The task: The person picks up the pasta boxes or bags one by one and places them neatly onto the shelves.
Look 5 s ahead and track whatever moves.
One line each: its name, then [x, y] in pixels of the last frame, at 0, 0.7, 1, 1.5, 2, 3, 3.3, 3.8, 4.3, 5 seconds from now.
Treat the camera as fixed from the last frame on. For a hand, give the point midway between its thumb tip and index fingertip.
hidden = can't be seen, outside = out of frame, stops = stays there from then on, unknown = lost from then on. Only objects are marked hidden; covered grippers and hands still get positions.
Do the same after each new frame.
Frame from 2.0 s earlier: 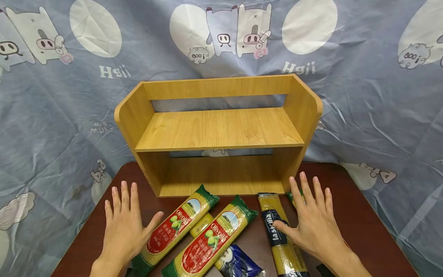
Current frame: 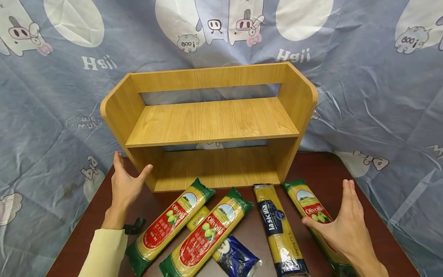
green and red Olivoila spaghetti bag: [318, 220] [318, 220] [318, 220] [318, 220] [318, 220] [320, 220] [322, 220] [323, 220] [326, 220] [340, 214]
left hand: [137, 158] [145, 158] [151, 161] [150, 160] stops
right hand: [330, 200] [338, 211] [337, 215] [337, 218] [332, 222] [329, 230] [330, 232] [331, 232] [333, 232] [348, 228]

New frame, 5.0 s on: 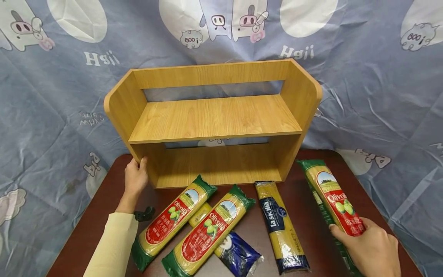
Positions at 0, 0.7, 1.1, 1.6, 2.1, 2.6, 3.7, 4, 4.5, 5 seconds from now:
green and red Olivoila spaghetti bag: [343, 212] [355, 195] [343, 179] [334, 183] [329, 195] [308, 190] [278, 169] [274, 166] [269, 164] [268, 166]
right hand: [351, 225] [364, 206] [352, 191] [342, 193] [336, 204] [313, 199] [280, 179] [276, 176] [272, 175] [272, 174]

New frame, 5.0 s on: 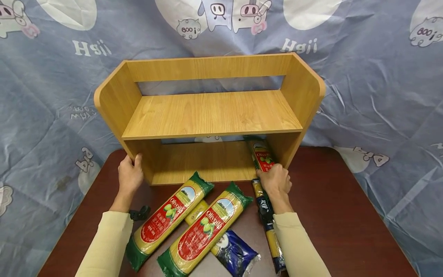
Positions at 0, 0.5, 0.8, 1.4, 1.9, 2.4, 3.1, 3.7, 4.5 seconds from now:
right hand: [270, 171] [269, 172] [269, 172] [270, 168] [282, 173] [302, 186] [309, 210] [300, 229] [290, 231]

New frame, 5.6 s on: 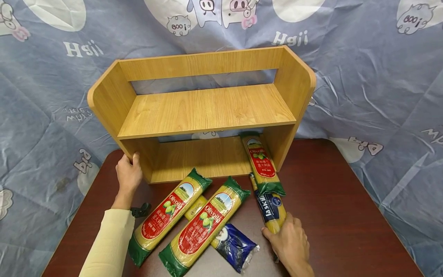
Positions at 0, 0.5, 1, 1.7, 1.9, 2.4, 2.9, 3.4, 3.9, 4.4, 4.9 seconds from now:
navy and yellow La Sicilia spaghetti bag: [273, 215] [273, 214] [275, 218] [276, 231] [277, 235] [279, 248] [288, 251] [290, 242] [302, 217] [307, 192] [302, 162]
right hand: [281, 223] [281, 225] [285, 229] [287, 242] [288, 247] [292, 263] [302, 269] [302, 255] [313, 229] [317, 202] [314, 171]

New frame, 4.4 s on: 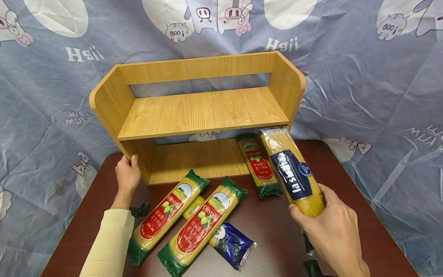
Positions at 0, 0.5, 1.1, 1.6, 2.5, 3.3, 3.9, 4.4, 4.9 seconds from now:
navy and yellow La Sicilia spaghetti bag: [299, 186] [294, 158] [286, 131] [281, 115] [270, 108] stops
right hand: [309, 196] [305, 167] [298, 141] [292, 127] [279, 115] [276, 114] [281, 98] [279, 108] [259, 138]

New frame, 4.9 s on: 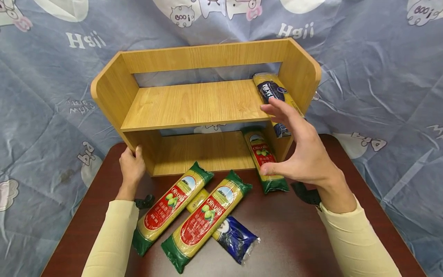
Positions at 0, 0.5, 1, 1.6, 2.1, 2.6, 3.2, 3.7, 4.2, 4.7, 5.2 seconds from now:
right hand: [269, 135] [246, 161] [233, 178] [227, 191] [223, 196] [226, 202] [225, 208] [225, 208] [227, 209] [232, 209] [242, 210]

